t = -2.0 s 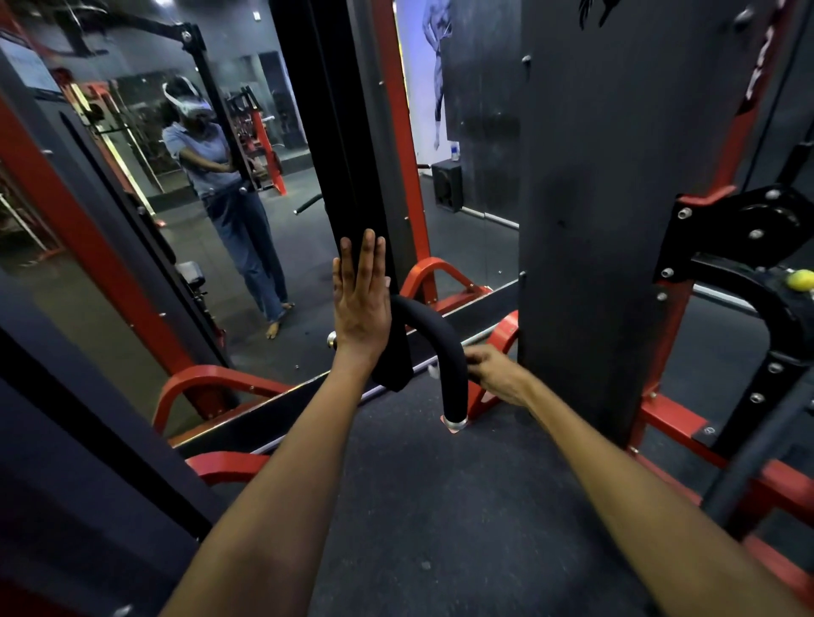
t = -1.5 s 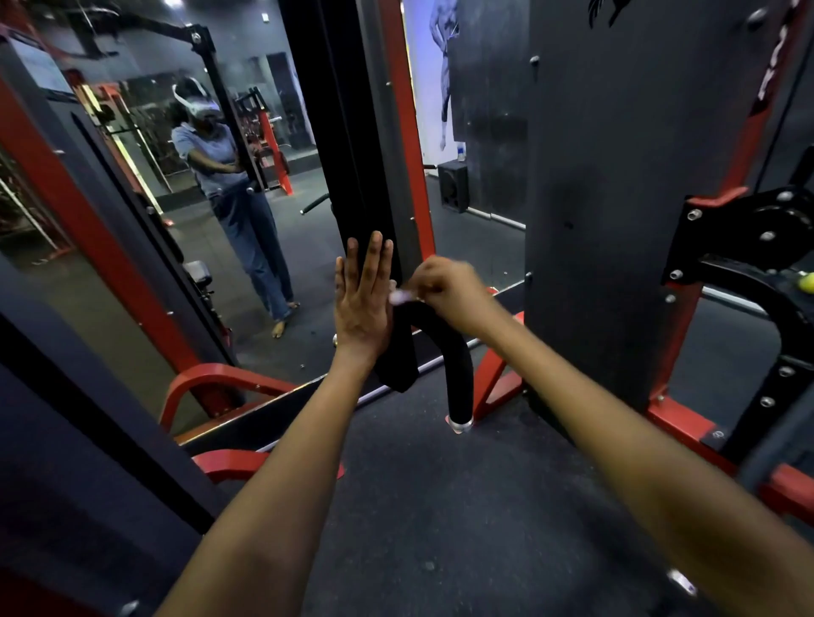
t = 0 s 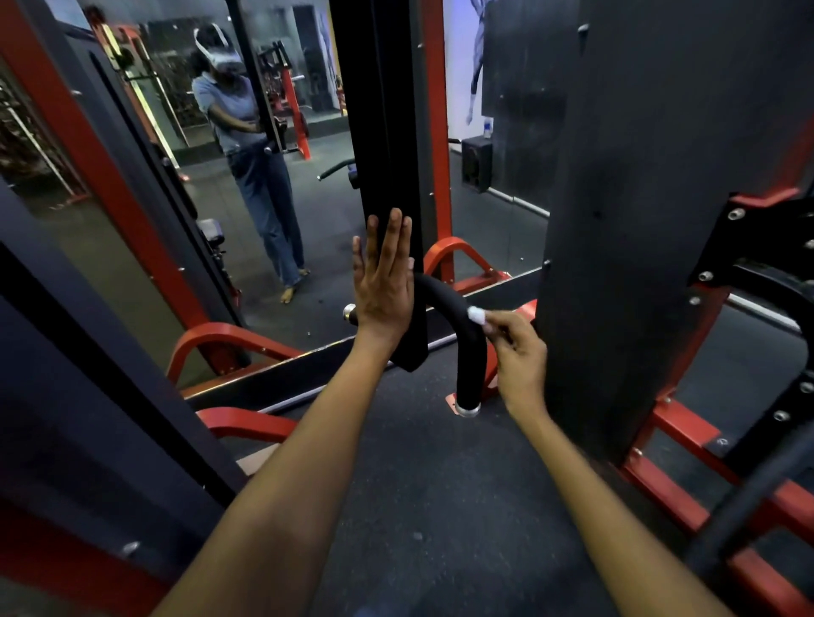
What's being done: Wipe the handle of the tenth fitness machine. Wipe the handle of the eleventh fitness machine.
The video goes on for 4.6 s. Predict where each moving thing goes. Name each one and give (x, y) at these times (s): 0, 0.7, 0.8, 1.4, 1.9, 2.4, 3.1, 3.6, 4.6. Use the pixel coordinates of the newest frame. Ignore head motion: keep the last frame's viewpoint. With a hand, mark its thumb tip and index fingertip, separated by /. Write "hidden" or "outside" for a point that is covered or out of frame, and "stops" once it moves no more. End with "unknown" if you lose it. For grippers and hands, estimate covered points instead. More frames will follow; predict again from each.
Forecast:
small white wipe: (477, 314) (482, 404) (493, 399) (408, 434) (330, 361) (349, 264) (407, 259) (438, 279) (394, 314)
left hand: (401, 255)/(395, 210) (402, 260)/(397, 209) (401, 276)/(394, 224) (308, 441)/(301, 409) (271, 380)/(268, 361) (321, 276)/(323, 264) (398, 261)/(414, 255) (446, 287)/(468, 283) (389, 243)/(413, 178)
right hand: (489, 333)/(479, 316) (503, 419)/(488, 409) (506, 415)/(497, 406) (421, 444)/(403, 426) (340, 363)/(330, 355) (357, 264)/(352, 260) (409, 259)/(415, 261) (431, 283)/(445, 280) (375, 317)/(388, 319)

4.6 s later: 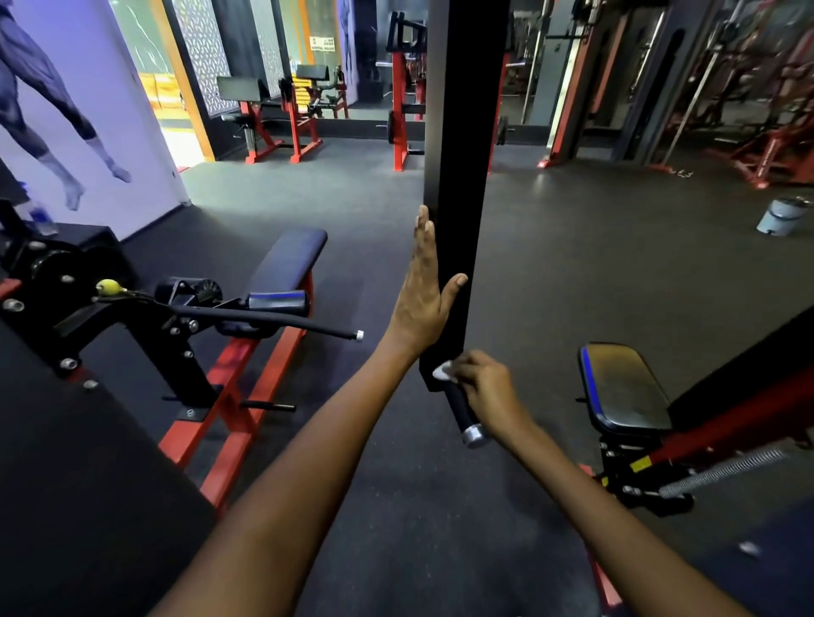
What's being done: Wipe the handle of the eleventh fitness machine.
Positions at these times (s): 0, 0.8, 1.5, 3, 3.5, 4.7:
small white wipe: (444, 371) (444, 358) (468, 399) (469, 407) (467, 385) (458, 403)
left hand: (458, 266)/(422, 214) (455, 264)/(426, 218) (450, 268)/(424, 221) (446, 271)/(423, 225) (455, 274)/(455, 225) (460, 279)/(449, 232)
right hand: (465, 382)/(451, 379) (456, 365)/(450, 368) (479, 412)/(475, 412) (490, 404)/(477, 402) (481, 379)/(467, 378) (477, 417)/(469, 419)

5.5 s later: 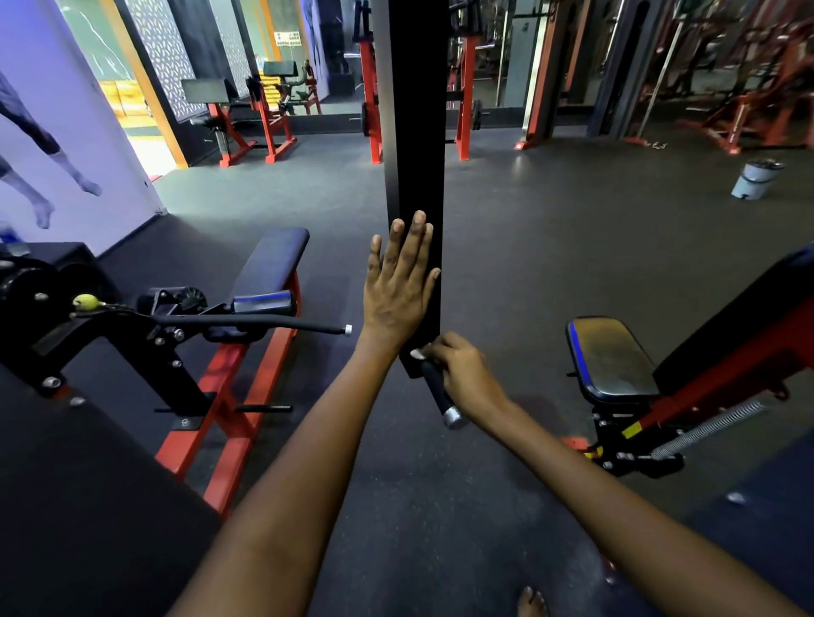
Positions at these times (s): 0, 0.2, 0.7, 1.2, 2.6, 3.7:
small white wipe: (418, 354) (466, 411) (427, 412) (440, 417) (490, 228) (335, 241)
left hand: (432, 264)/(419, 219) (430, 266)/(417, 220) (427, 267)/(415, 223) (432, 266)/(425, 222) (474, 223)/(458, 221) (345, 255)/(329, 260)
right hand: (447, 367)/(429, 361) (474, 398)/(465, 397) (439, 415)/(429, 406) (469, 413)/(455, 401) (498, 223)/(495, 228) (337, 238)/(336, 240)

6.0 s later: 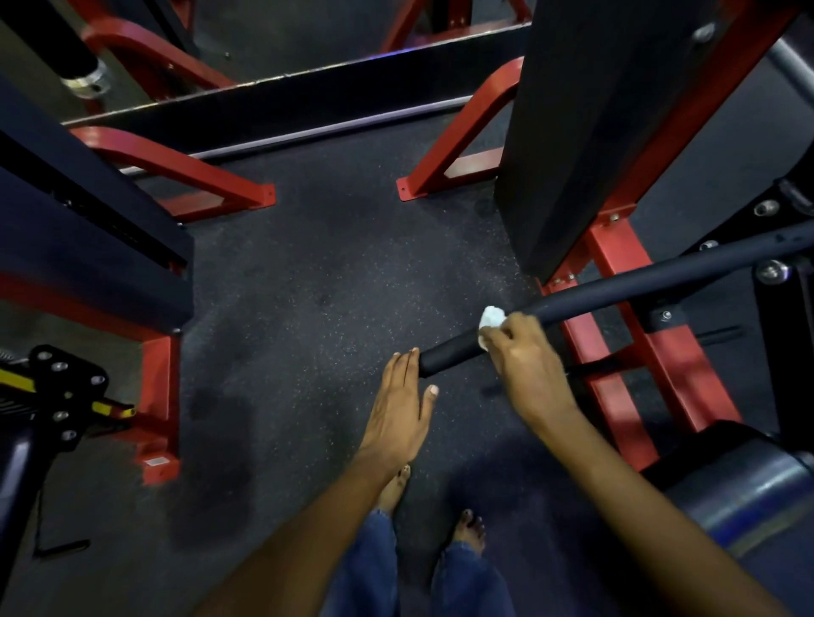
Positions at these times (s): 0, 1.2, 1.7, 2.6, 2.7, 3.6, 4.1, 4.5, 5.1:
small white wipe: (491, 321) (560, 299) (631, 281) (732, 245) (635, 269) (713, 246) (722, 240) (729, 246) outside
long black padded cable bar: (712, 262) (761, 251) outside outside outside outside outside outside outside
left hand: (431, 381)/(411, 343) (450, 382)/(428, 344) (528, 351)/(497, 312) (595, 325)/(560, 283) (599, 325)/(562, 282) (658, 302)/(629, 263) (638, 304)/(629, 263) (642, 304)/(632, 259) (647, 301)/(631, 256)
right hand: (482, 359)/(485, 346) (582, 307)/(572, 303) (626, 294)/(613, 290) (708, 251)/(701, 257) (634, 281)/(628, 285) (723, 269)/(707, 263) (736, 255)/(718, 253) (746, 265)/(729, 264) outside

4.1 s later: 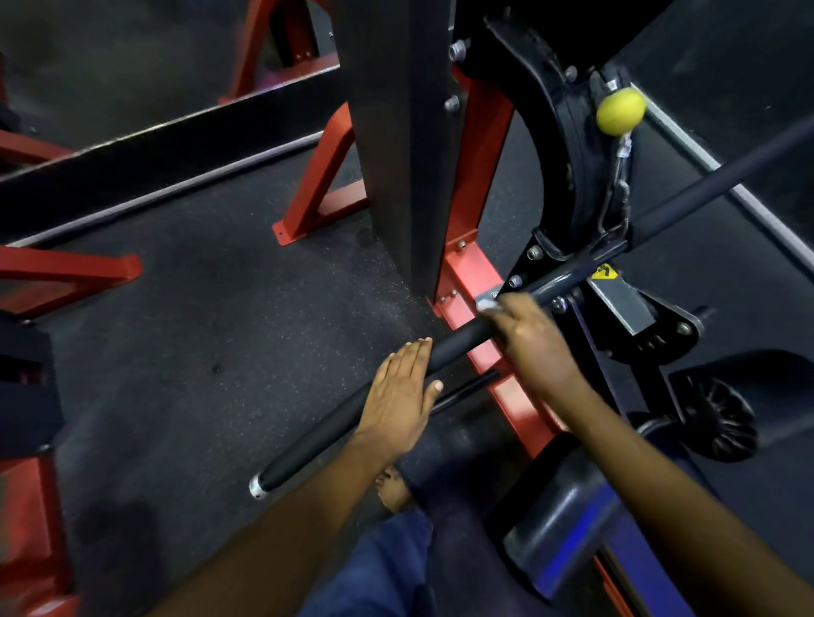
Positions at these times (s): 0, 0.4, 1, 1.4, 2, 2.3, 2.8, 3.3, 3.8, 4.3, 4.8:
small white wipe: (487, 304) (497, 306) (584, 255) (567, 263) (520, 325) (579, 287) (517, 326) (449, 370) (388, 407) (363, 421) (329, 431)
long black padded cable bar: (608, 248) (608, 246) (615, 243) (615, 244) (613, 246) (614, 246) (613, 248) (610, 256) (601, 261) (584, 274) (562, 296)
left hand: (436, 374)/(426, 332) (439, 373)/(426, 329) (444, 368)/(426, 325) (448, 367)/(428, 325) (443, 369)/(427, 327) (441, 371)/(427, 329) (398, 401)/(386, 356) (357, 437)/(337, 392) (326, 450)/(304, 411) (311, 454)/(292, 416) (276, 465)/(267, 418)
right hand: (497, 320)/(490, 314) (513, 321)/(500, 323) (592, 283)/(585, 268) (569, 272)/(562, 272) (523, 332)/(529, 323) (560, 305)/(562, 284) (512, 333)/(519, 316) (441, 380)/(445, 367) (390, 410)/(392, 400) (367, 420)/(370, 408) (334, 426)/(336, 416)

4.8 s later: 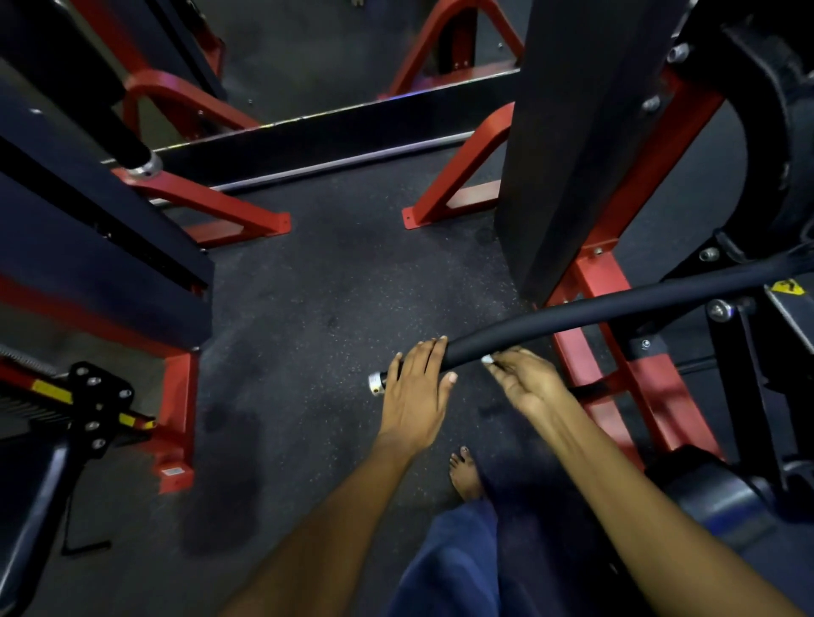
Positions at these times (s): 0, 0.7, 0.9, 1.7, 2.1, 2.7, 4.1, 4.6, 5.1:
small white wipe: (488, 360) (434, 331) (498, 310) (540, 294) (648, 272) (799, 241) (783, 248) (721, 258) (694, 276)
long black padded cable bar: (776, 270) outside outside outside outside outside outside outside outside
left hand: (449, 369)/(440, 335) (434, 323)/(422, 289) (430, 320)/(418, 282) (497, 300)/(443, 262) (646, 242)/(575, 212) (691, 254)/(647, 218) (671, 281)/(622, 262) (655, 305)/(620, 263) (637, 318)/(612, 278)
right hand: (491, 359)/(500, 348) (439, 334)/(436, 323) (489, 315)/(495, 306) (547, 303)/(551, 289) (656, 276)/(631, 272) (774, 243)/(761, 235) (776, 256)/(770, 265) (720, 284)/(706, 283) (726, 288)/(706, 288)

